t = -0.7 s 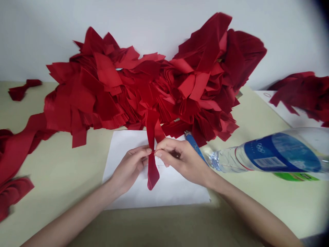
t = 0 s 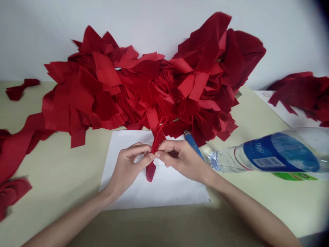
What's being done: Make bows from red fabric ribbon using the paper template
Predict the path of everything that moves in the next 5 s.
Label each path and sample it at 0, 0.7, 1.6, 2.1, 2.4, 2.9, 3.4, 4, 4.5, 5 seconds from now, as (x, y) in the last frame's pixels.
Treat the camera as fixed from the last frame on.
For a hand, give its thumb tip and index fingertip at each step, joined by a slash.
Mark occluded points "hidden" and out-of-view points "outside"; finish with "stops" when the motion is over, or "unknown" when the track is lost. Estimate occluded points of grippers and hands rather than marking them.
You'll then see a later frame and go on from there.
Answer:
red ribbon bow: (154, 152) (156, 155) (153, 160) (175, 220) (152, 210) (160, 176) (158, 170) (160, 174) (156, 168) (160, 179)
clear water bottle with blue label: (277, 152) (277, 152) (277, 152) (277, 152) (277, 152) (277, 152) (279, 156) (277, 161) (278, 163) (277, 169)
left hand: (153, 154)/(152, 162) (156, 159)/(155, 164) (154, 154)/(158, 160) (170, 234)/(170, 225) (162, 202)/(148, 198) (162, 174)/(161, 179) (161, 162)/(156, 173) (162, 176)/(158, 186) (160, 166)/(151, 173) (161, 177)/(161, 183)
right hand: (157, 154)/(159, 161) (160, 157)/(167, 164) (160, 154)/(162, 162) (172, 212)/(171, 212) (170, 199)/(171, 208) (169, 173)/(168, 180) (168, 179)/(161, 188) (177, 181)/(171, 187) (174, 171)/(168, 177) (176, 191)/(171, 197)

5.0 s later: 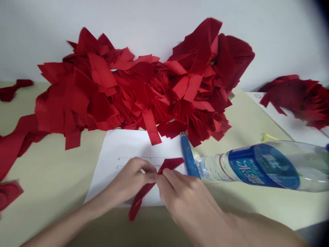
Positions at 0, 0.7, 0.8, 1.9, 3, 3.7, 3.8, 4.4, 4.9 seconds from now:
red ribbon bow: (155, 178) (160, 173) (158, 173) (162, 177) (166, 171) (157, 167) (153, 165) (146, 154) (146, 156)
blue utility knife: (189, 156) (189, 156) (189, 156) (189, 156) (189, 156) (189, 156) (189, 156) (187, 165) (174, 172)
clear water bottle with blue label: (264, 165) (262, 171) (261, 172) (259, 180) (259, 177) (260, 167) (260, 161) (273, 164) (273, 164)
left hand: (157, 177)/(156, 183) (159, 174)/(159, 179) (161, 179)/(160, 184) (162, 179)/(160, 186) (168, 168)/(168, 179) (159, 168)/(157, 172) (155, 164)/(153, 169) (148, 154)/(149, 157) (149, 155)/(148, 161)
right hand: (171, 190)/(166, 197) (173, 190)/(171, 201) (176, 188)/(174, 196) (177, 189)/(171, 198) (167, 170)/(175, 178) (164, 167)/(164, 174) (169, 163)/(168, 170) (177, 155)/(182, 146) (170, 182)/(163, 166)

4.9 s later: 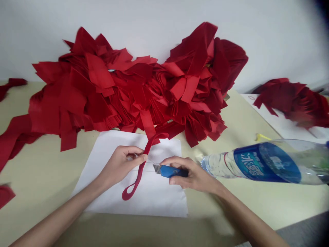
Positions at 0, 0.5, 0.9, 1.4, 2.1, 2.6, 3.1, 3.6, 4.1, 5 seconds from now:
red ribbon bow: (144, 156) (144, 158) (143, 158) (129, 150) (149, 170) (152, 178) (153, 174) (152, 167) (151, 163) (155, 162)
blue utility knife: (172, 172) (168, 168) (170, 165) (187, 149) (168, 148) stops
left hand: (147, 155)/(146, 162) (145, 159)/(144, 162) (142, 157)/(142, 161) (132, 148)/(126, 157) (149, 168)/(142, 179) (151, 176)/(145, 192) (153, 171)/(147, 185) (151, 167)/(147, 170) (150, 165)/(150, 161) (156, 165)/(154, 175)
right hand: (168, 182)/(161, 166) (163, 174)/(158, 162) (163, 169)/(160, 158) (181, 149)/(182, 141) (149, 174)/(149, 172) (155, 181)/(156, 180) (156, 173)/(155, 175) (155, 162)/(155, 169) (159, 160)/(158, 164) (158, 159)/(159, 166)

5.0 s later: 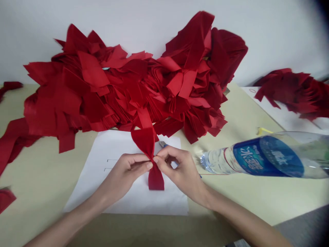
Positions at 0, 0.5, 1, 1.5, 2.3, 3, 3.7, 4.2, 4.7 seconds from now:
red ribbon bow: (153, 160) (151, 162) (152, 162) (152, 163) (151, 164) (154, 167) (150, 156) (144, 159) (150, 146)
left hand: (154, 164)/(153, 174) (157, 162)/(158, 169) (153, 160)/(152, 165) (156, 161)/(158, 155) (151, 156)/(151, 161) (154, 164)/(157, 161) (146, 161)/(151, 160) (140, 161)/(151, 152) (122, 146)/(124, 142)
right hand: (156, 157)/(157, 164) (155, 157)/(156, 164) (155, 160)/(156, 163) (156, 159)/(156, 162) (151, 165)/(156, 169) (156, 164)/(156, 169) (156, 160)/(157, 160) (161, 152)/(162, 150) (172, 141)/(170, 144)

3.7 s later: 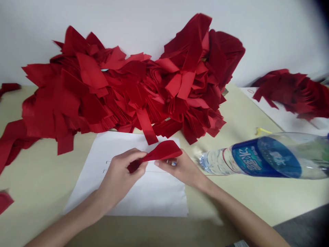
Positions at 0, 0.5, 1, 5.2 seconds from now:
red ribbon bow: (149, 157) (143, 160) (149, 147) hidden
left hand: (145, 162)/(150, 161) (139, 162)/(150, 154) (121, 147)/(123, 143) (106, 179)/(117, 153)
right hand: (155, 161)/(156, 161) (160, 153)/(161, 151) (171, 142)/(169, 145) (175, 176)/(164, 154)

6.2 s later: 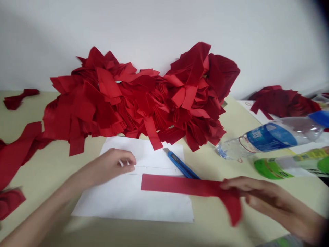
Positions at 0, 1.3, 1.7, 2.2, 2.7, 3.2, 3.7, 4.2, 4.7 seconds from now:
blue utility knife: (182, 166) (182, 166) (177, 162) (168, 150) (171, 150) (171, 150) (171, 150) hidden hidden
flat red ribbon strip: (193, 187) (176, 187) (177, 187) (174, 185) (161, 174) (160, 173) (162, 162) (158, 149) (154, 154)
left hand: (134, 166)/(133, 170) (140, 181)/(141, 184) (141, 181)/(141, 184) (142, 177)/(143, 181) (147, 167)/(147, 162) (148, 165)/(149, 165) (140, 156)/(141, 152) (127, 146)/(126, 142) (121, 153)/(119, 150)
right hand: (221, 188)/(223, 192) (153, 185)/(163, 189) (177, 165)/(176, 160) (160, 166)/(156, 153) (161, 173)/(167, 181) (162, 172)/(168, 178) (178, 160)/(180, 165) (191, 152)/(192, 155) (186, 151)/(188, 155)

